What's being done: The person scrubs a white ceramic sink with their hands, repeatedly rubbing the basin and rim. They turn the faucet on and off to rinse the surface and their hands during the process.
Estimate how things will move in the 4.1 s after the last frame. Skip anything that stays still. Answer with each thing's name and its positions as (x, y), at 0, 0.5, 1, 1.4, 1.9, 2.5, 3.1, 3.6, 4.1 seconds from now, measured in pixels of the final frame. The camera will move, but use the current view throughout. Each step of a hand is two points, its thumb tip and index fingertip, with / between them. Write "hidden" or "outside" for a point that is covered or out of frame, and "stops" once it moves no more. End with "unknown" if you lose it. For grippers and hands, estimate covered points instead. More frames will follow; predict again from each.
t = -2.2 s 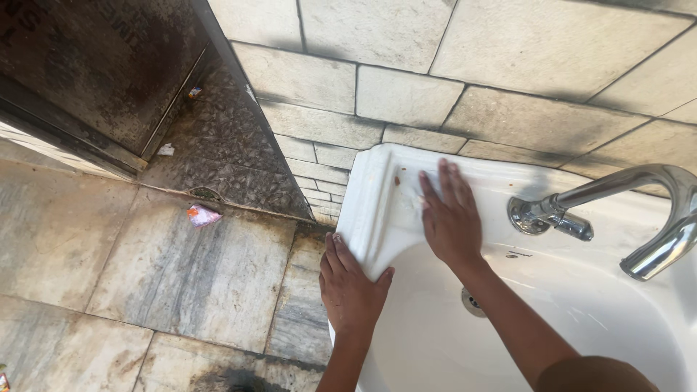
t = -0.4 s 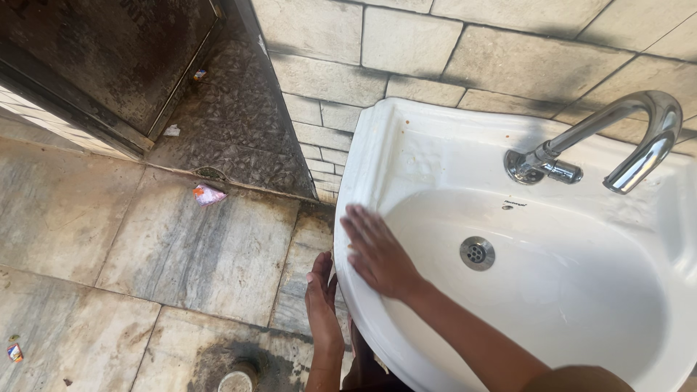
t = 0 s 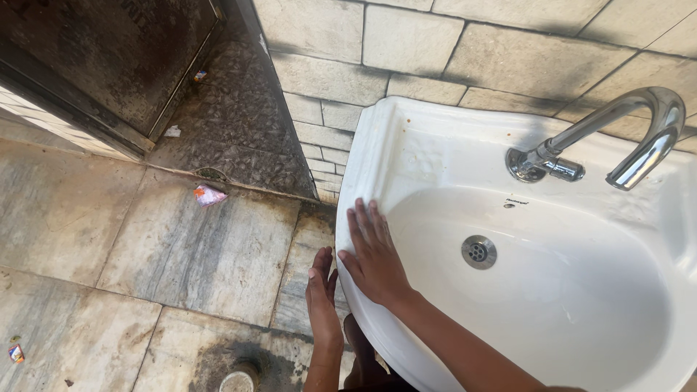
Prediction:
left hand: (309, 267)/(324, 248) (307, 266)/(322, 247) (305, 261)/(320, 242) (308, 256)/(323, 238) (354, 258)/(364, 235) (369, 265)/(363, 230) (381, 275)/(363, 227) (386, 279)/(380, 248) (381, 276)/(376, 252)
right hand: (342, 253)/(355, 211) (338, 280)/(352, 239) (356, 300)/(385, 265) (356, 289)/(385, 265) (351, 286)/(379, 257) (370, 340)/(394, 302) (391, 357)/(409, 323) (363, 343)/(391, 310) (369, 346)/(390, 310)

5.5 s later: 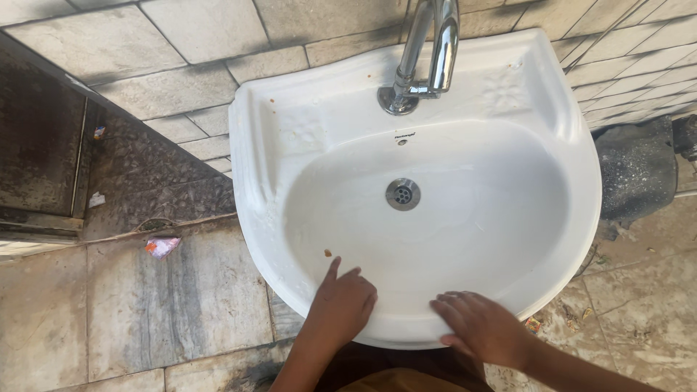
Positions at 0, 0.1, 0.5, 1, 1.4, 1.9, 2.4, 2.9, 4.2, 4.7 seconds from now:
left hand: (373, 292)/(367, 299) (387, 315)/(377, 316) (396, 328)/(377, 314) (394, 307)/(388, 306) (381, 299)/(380, 300) (331, 259)/(328, 235) (295, 269)/(282, 246) (286, 269)/(267, 248) (264, 272)/(245, 252) (264, 273)/(253, 251)
right hand: (430, 341)/(428, 298) (431, 339)/(430, 297) (439, 330)/(438, 294) (408, 331)/(412, 300) (402, 323)/(405, 299) (373, 319)/(370, 290) (378, 333)/(381, 292) (365, 334)/(373, 288) (282, 277)/(293, 234) (282, 275)/(290, 233)

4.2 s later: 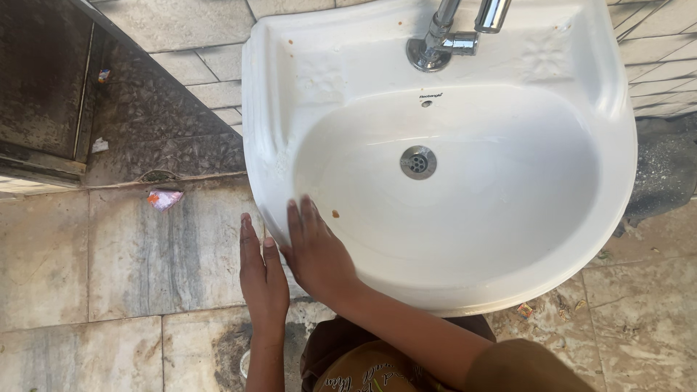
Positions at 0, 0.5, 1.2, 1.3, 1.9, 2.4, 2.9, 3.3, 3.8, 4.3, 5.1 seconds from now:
left hand: (267, 239)/(247, 218) (267, 240)/(256, 218) (303, 227)/(293, 204) (323, 224)/(318, 201) (357, 245)/(350, 234) (358, 241)/(350, 233) (355, 240)/(347, 233) (353, 240)/(346, 235) (288, 235)/(290, 219) (265, 249)/(266, 235) (267, 245)/(272, 231)
right hand: (285, 246)/(298, 203) (284, 244)/(295, 201) (306, 267)/(319, 227) (308, 271)/(313, 232) (468, 309)/(460, 267) (466, 313)/(458, 266) (454, 307)/(451, 270) (443, 318)/(434, 269) (392, 314)/(394, 268) (272, 235)/(290, 189) (297, 263)/(318, 220)

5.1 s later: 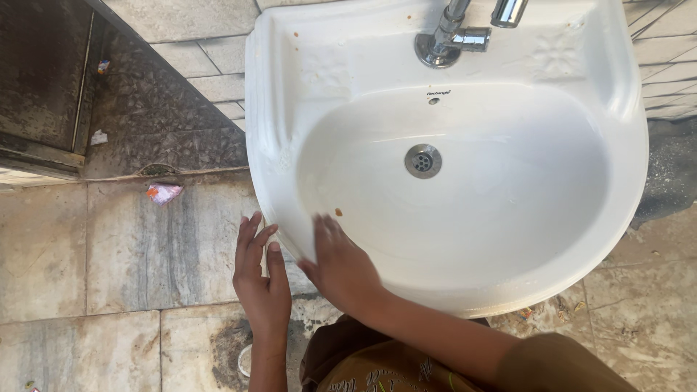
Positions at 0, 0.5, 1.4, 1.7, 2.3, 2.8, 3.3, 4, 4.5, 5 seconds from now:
left hand: (273, 243)/(278, 228) (261, 249)/(264, 233) (273, 242)/(278, 226) (270, 247)/(275, 233) (290, 243)/(293, 228) (401, 221)/(405, 208) (463, 279)/(443, 282) (514, 285)/(489, 271) (531, 283)/(504, 265) (549, 272)/(513, 258)
right hand: (302, 262)/(325, 218) (253, 189)/(295, 154) (269, 215)/(303, 176) (381, 311)/(396, 266) (372, 318)/(383, 269) (368, 310)/(386, 271) (462, 300)/(467, 275) (558, 242)/(548, 224) (568, 240)/(553, 225) (553, 264)/(538, 243)

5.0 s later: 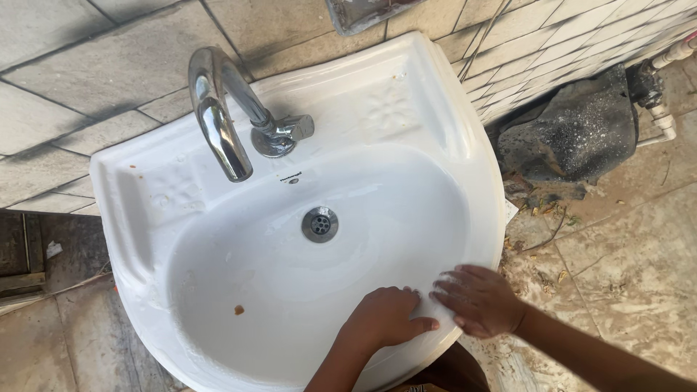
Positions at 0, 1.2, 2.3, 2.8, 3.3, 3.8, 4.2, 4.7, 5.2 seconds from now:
left hand: (434, 324)/(410, 308) (437, 323)/(410, 301) (440, 320)/(416, 285) (442, 319)/(416, 284) (442, 320)/(416, 281) (444, 325)/(416, 287) (451, 321)/(415, 284) (464, 296)/(418, 291) (465, 296)/(414, 274)
right hand: (446, 307)/(435, 283) (453, 278)/(438, 261) (457, 283)/(441, 268) (460, 294)/(443, 277) (468, 273)/(449, 261) (464, 271)/(447, 259) (471, 245)/(455, 235) (460, 228)/(441, 207) (452, 170)/(479, 137)

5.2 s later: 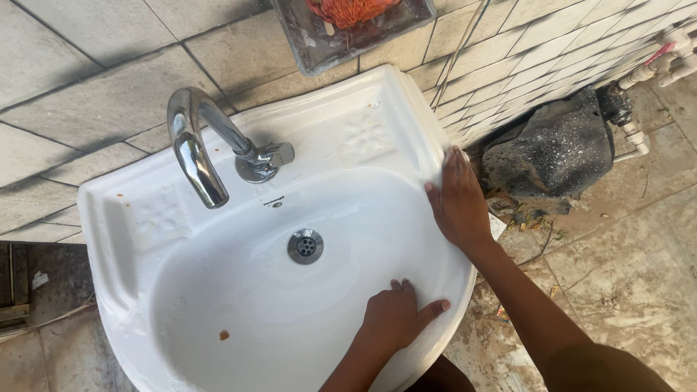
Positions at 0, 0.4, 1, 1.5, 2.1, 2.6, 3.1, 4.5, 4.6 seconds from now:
left hand: (448, 304)/(401, 285) (399, 209)/(386, 179) (378, 179)/(375, 153) (383, 181)/(376, 150) (381, 181)/(377, 148) (382, 180)/(377, 147) stops
right hand: (429, 184)/(453, 153) (413, 99)/(411, 84) (420, 165)/(432, 123) (435, 191)/(446, 147) (425, 179)/(434, 128) (426, 125)/(418, 102) (441, 144)/(432, 123) (408, 154)/(403, 114) (402, 151)/(390, 116)

